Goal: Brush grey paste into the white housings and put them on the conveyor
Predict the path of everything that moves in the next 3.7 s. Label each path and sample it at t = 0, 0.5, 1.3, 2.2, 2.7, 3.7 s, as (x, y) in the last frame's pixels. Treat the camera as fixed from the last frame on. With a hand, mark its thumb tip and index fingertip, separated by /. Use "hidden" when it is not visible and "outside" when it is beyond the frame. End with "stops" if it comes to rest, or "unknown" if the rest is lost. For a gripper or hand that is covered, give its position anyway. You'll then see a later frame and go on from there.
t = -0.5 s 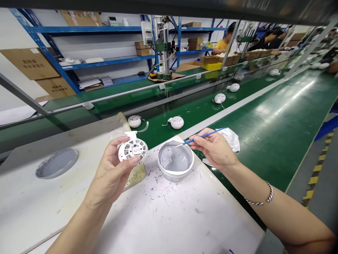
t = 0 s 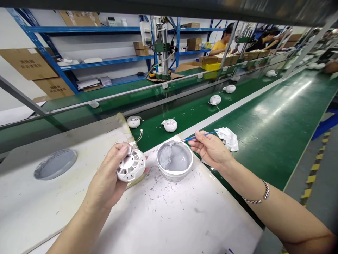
blue-handled paint brush: (195, 138) (173, 129) (190, 162) (184, 187) (182, 186) (196, 179)
round white housing: (130, 164) (128, 179) (117, 185) hidden hidden hidden
left hand: (129, 146)/(131, 149) (138, 151)/(144, 152) (138, 159)/(142, 156) (153, 186)/(144, 165) (156, 188)/(145, 170) (153, 194)/(136, 174)
right hand: (195, 130)/(197, 137) (176, 118)/(180, 127) (172, 166)/(175, 166) (178, 184)/(163, 186) (181, 190)/(161, 188) (182, 182)/(170, 187)

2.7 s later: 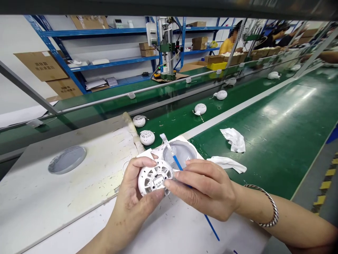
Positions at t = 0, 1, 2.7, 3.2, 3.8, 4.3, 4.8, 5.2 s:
blue-handled paint brush: (189, 183) (203, 178) (208, 141) (202, 142) (197, 136) (199, 136) (198, 137) (194, 151)
round white housing: (147, 138) (147, 138) (147, 138) (148, 136) (129, 142) (140, 151) (150, 163) (154, 174)
left hand: (163, 185)/(152, 167) (161, 190)/(144, 170) (122, 140)/(122, 133) (153, 141)/(154, 132) (131, 142)/(128, 133) (145, 154)/(137, 138) (148, 152)/(152, 149) (148, 153)/(158, 156)
right hand: (187, 188)/(168, 184) (189, 180)/(177, 184) (198, 142)/(195, 143) (192, 145)/(191, 146) (199, 128)/(200, 133) (199, 130)/(201, 133) (201, 130)/(202, 134) (193, 147)/(196, 148)

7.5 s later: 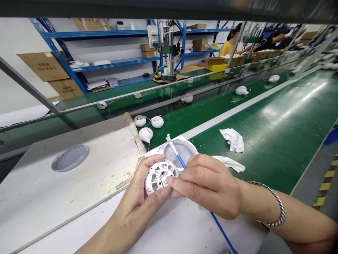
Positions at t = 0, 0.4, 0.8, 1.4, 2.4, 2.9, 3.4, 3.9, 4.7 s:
blue-handled paint brush: (200, 193) (196, 195) (208, 167) (212, 138) (196, 140) (200, 137) (200, 141) (197, 137) (194, 133)
round white housing: (162, 180) (160, 180) (76, 149) hidden hidden hidden hidden hidden hidden
round white housing: (146, 134) (146, 134) (146, 134) (146, 134) (137, 139) (143, 143) (149, 147) (145, 148) (154, 160)
left hand: (167, 180)/(162, 159) (163, 179)/(159, 160) (91, 150)/(83, 140) (122, 140)/(121, 136) (128, 134)/(133, 131) (145, 145)/(131, 127) (156, 157)/(148, 131) (150, 150)/(144, 134) (145, 144)/(157, 144)
right hand: (184, 189)/(171, 183) (185, 193)/(167, 180) (196, 157)/(186, 153) (201, 139)/(195, 136) (191, 139)/(191, 140) (197, 132)/(197, 135) (195, 140)/(196, 141) (200, 128)/(201, 135) (198, 126)/(199, 131)

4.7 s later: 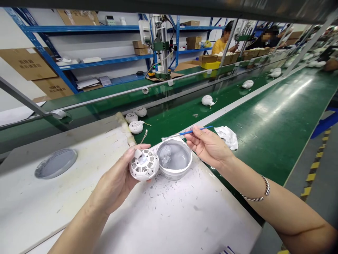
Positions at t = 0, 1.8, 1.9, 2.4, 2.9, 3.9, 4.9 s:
blue-handled paint brush: (187, 133) (210, 135) (209, 139) (201, 148) (194, 138) (193, 135) (213, 155)
round white housing: (136, 127) (136, 127) (136, 127) (139, 121) (127, 132) (148, 158) (143, 166)
left hand: (135, 146)/(149, 146) (103, 139)/(106, 133) (124, 136)/(128, 132) (144, 121)/(141, 117) (121, 134)/(120, 125) (142, 148)/(147, 147) (152, 168)/(146, 151)
right hand: (191, 125)/(193, 130) (197, 137)/(197, 137) (196, 141)/(195, 141) (190, 152)/(189, 152) (194, 133)/(195, 136) (197, 128)/(198, 134) (201, 151)/(195, 152)

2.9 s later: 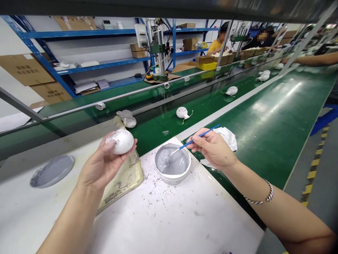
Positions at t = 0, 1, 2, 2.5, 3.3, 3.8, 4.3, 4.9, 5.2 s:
blue-handled paint brush: (192, 142) (190, 140) (210, 162) (205, 168) (209, 141) (225, 133) (202, 148) (192, 148) (192, 140)
round white housing: (120, 141) (142, 168) (140, 175) (83, 156) hidden hidden hidden hidden hidden
round white housing: (129, 122) (129, 122) (129, 122) (129, 122) (151, 132) (160, 136) (135, 115) (130, 148) (131, 153)
round white housing: (126, 114) (126, 114) (126, 114) (126, 114) hidden hidden (142, 134) stops
left hand: (117, 140)/(116, 131) (138, 154)/(144, 152) (149, 176)/(143, 157) (100, 161)/(89, 147) unknown
right hand: (191, 137)/(193, 140) (194, 132)/(196, 138) (198, 157)/(191, 159) (194, 159)/(181, 159) (209, 146)/(198, 140) (209, 133)/(206, 128) (195, 150)/(189, 149) (187, 148)/(187, 148) (193, 135)/(194, 137)

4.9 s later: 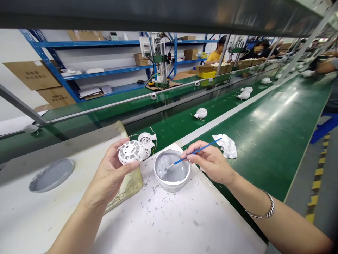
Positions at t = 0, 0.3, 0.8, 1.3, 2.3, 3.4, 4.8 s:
blue-handled paint brush: (191, 155) (192, 146) (189, 147) (184, 144) (216, 202) (183, 197) (199, 150)
round white housing: (132, 153) (132, 158) (140, 167) (134, 177) (141, 183) (151, 190) hidden
left hand: (140, 160)/(130, 139) (141, 167)/(132, 143) (147, 172)/(143, 148) (126, 153)/(140, 156) (137, 159)/(149, 162) (158, 193)/(156, 162) (129, 159)/(133, 150)
right hand: (187, 155)/(186, 155) (192, 142)/(194, 144) (191, 142)/(193, 143) (188, 138)/(191, 140) (188, 199)/(182, 213) (176, 202)/(161, 194) (190, 152)/(185, 151)

